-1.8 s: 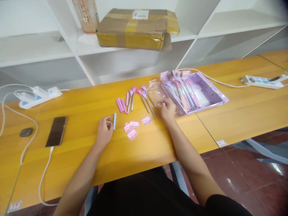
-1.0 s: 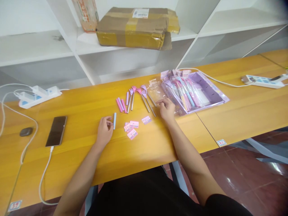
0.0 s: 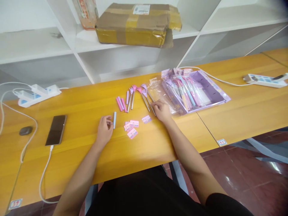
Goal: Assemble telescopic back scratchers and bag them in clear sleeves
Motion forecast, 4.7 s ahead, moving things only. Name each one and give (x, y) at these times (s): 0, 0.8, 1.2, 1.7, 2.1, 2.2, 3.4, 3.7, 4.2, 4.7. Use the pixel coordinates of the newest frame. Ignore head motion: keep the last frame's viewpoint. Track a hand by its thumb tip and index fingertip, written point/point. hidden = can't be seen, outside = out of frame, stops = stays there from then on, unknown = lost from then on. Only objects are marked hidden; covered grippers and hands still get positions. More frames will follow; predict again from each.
right hand: (155, 105)/(150, 106) (153, 106)/(148, 107) (153, 106)/(147, 107) (153, 106)/(147, 107) (183, 97)/(192, 91) (184, 96)/(192, 90) (192, 97)/(191, 95) (184, 104)/(188, 99) (192, 96)/(192, 96) (196, 96)/(195, 96)

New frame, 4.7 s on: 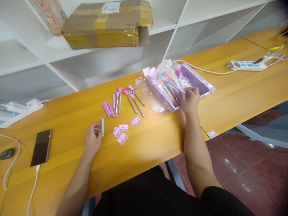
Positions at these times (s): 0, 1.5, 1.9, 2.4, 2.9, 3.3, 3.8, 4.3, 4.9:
light blue handle grip: (103, 127) (103, 127) (103, 127) (103, 127) (103, 127) (103, 127) (104, 125) (102, 125) (105, 114)
blue-claw metal back scratcher: hidden (176, 79) (178, 77) (178, 66) (107, 133) (116, 124) (171, 84) (168, 86) (168, 86)
lilac handle grip: hidden (186, 91) (187, 89) (193, 84) (129, 137) (138, 125) (182, 97) hidden hidden
clear plastic sleeve: hidden (177, 79) (177, 77) (177, 66) (106, 133) (115, 125) (171, 83) (168, 86) (168, 86)
pink label card: hidden (163, 61) (163, 61) (159, 46) (81, 131) (90, 125) (158, 70) (154, 74) (154, 74)
left hand: (100, 130)/(99, 125) (100, 131)/(100, 126) (101, 131)/(100, 126) (101, 131)/(100, 125) (98, 133)/(101, 135) (89, 133)/(100, 130) (103, 129)/(102, 124) (106, 129)/(104, 123) (106, 123)/(108, 115)
right hand: (180, 92)/(180, 92) (189, 93)/(188, 89) (188, 93)/(189, 88) (193, 89)/(195, 88) (134, 140)/(131, 138) (148, 128)/(147, 130) (182, 98)/(179, 96) (134, 109)/(133, 110) (142, 106)/(140, 106)

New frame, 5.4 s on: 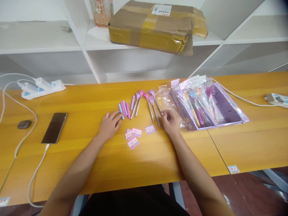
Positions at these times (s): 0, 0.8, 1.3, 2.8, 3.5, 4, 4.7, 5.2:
light blue handle grip: (121, 111) (121, 110) (121, 110) (116, 117) (117, 116) (117, 115) (113, 121) (113, 121)
blue-claw metal back scratcher: (197, 100) (197, 100) (197, 100) (197, 100) (197, 100) (197, 100) (145, 120) (109, 127)
lilac handle grip: hidden hidden hidden hidden hidden hidden (157, 133) (128, 143)
clear plastic sleeve: (197, 101) (197, 101) (197, 101) (197, 101) (197, 101) (197, 101) (141, 119) (109, 131)
pink label card: (184, 85) (184, 85) (184, 85) (184, 85) (184, 85) (184, 85) (125, 102) (87, 111)
left hand: (120, 121)/(124, 114) (119, 120)/(123, 114) (118, 120)/(123, 114) (113, 120)/(115, 117) (115, 119)/(115, 114) (117, 118)/(116, 115) (124, 125)/(124, 119) (109, 128)/(108, 126)
right hand: (164, 113)/(161, 114) (162, 113)/(160, 112) (161, 114)/(157, 115) (155, 117)/(160, 120) (156, 115)/(158, 119) (195, 108)/(197, 106) (155, 135)/(154, 133) (140, 145)/(142, 143)

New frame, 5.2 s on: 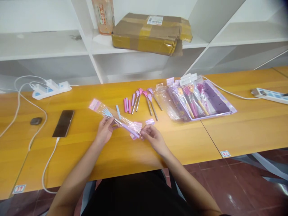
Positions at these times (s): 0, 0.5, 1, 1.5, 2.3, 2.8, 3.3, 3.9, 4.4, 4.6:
blue-claw metal back scratcher: (114, 118) (109, 120) (119, 123) (133, 124) (137, 156) (143, 174) (110, 123) (129, 103) (146, 103) (146, 103)
lilac handle grip: (131, 131) (127, 130) (137, 129) (152, 128) (157, 152) (194, 195) (148, 114) (139, 115) (135, 122) (137, 119)
clear plastic sleeve: (115, 119) (109, 120) (108, 120) (94, 125) (95, 128) stops
pink label card: (95, 105) (87, 110) (88, 116) (79, 111) (84, 111) (84, 111) (84, 111) (84, 111) (84, 111) (91, 114)
left hand: (114, 118)/(113, 118) (113, 121)/(111, 120) (108, 119)/(108, 120) (86, 116)/(81, 118) (137, 157)/(137, 161) (137, 161)/(138, 170) (110, 131)/(110, 135) (124, 103)/(126, 103) (136, 95)/(143, 92) (100, 102)/(102, 97)
right hand: (141, 132)/(143, 132) (137, 135)/(138, 131) (145, 132)/(143, 132) (161, 129)/(162, 129) (148, 144)/(153, 158) (177, 191)/(178, 192) (145, 114)/(144, 116) (138, 114)/(139, 114) (134, 126)/(136, 125) (137, 122)/(138, 122)

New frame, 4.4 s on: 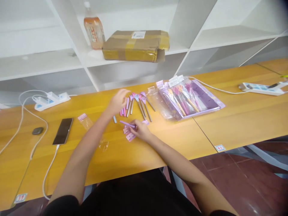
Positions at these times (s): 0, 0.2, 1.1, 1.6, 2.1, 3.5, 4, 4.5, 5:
lilac handle grip: (127, 124) (130, 121) (111, 117) stops
clear plastic sleeve: (91, 129) (91, 129) (126, 150) (116, 151) (107, 158) (114, 156) (118, 149) (170, 107) (185, 102)
pink label card: (82, 117) (89, 119) (126, 132) (122, 135) (114, 144) (134, 129) (138, 129) stops
left hand: (129, 100)/(134, 96) (96, 109)/(98, 104) (117, 131)/(112, 125) (124, 128)/(122, 125) (118, 141)/(120, 140) (120, 140)/(120, 137) (112, 130)/(108, 128) (104, 129)/(104, 127) (84, 140)/(84, 140)
right hand: (129, 129)/(131, 128) (131, 125)/(133, 124) (122, 143)/(122, 140) (120, 149)/(115, 152) (107, 175)/(104, 171) (136, 128)/(138, 128) (121, 141)/(119, 152) (170, 104)/(173, 106) (186, 101)/(187, 99)

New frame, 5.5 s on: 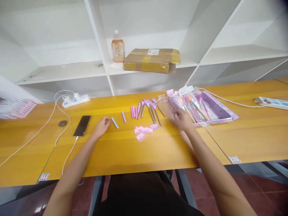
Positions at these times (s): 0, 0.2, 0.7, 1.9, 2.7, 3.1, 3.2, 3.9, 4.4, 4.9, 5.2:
light blue handle grip: (115, 123) (115, 124) (115, 123) (121, 124) (126, 125) (127, 126) (127, 126) (127, 127) (128, 128) (126, 130) (125, 129)
blue-claw metal back scratcher: (150, 110) (150, 110) (150, 110) (155, 110) (145, 121) (146, 121) (146, 121) (146, 123) (145, 123) (143, 125) (143, 124)
left hand: (111, 121)/(110, 121) (114, 120)/(112, 120) (117, 122)/(114, 119) (121, 125)/(123, 124) (125, 126)/(129, 124) (126, 127)/(130, 125) (126, 128)/(130, 125) (126, 130)/(130, 127) (127, 130)/(131, 126) (127, 131)/(130, 128) (127, 130)/(128, 128)
right hand: (176, 113)/(173, 114) (168, 115)/(165, 115) (162, 113)/(163, 113) (149, 110)/(149, 115) (142, 119)/(144, 123) (143, 120)/(143, 123) (144, 120)/(144, 123) (143, 121)/(145, 124) (158, 112)/(149, 118) (155, 114)/(147, 122) (153, 116)/(145, 124)

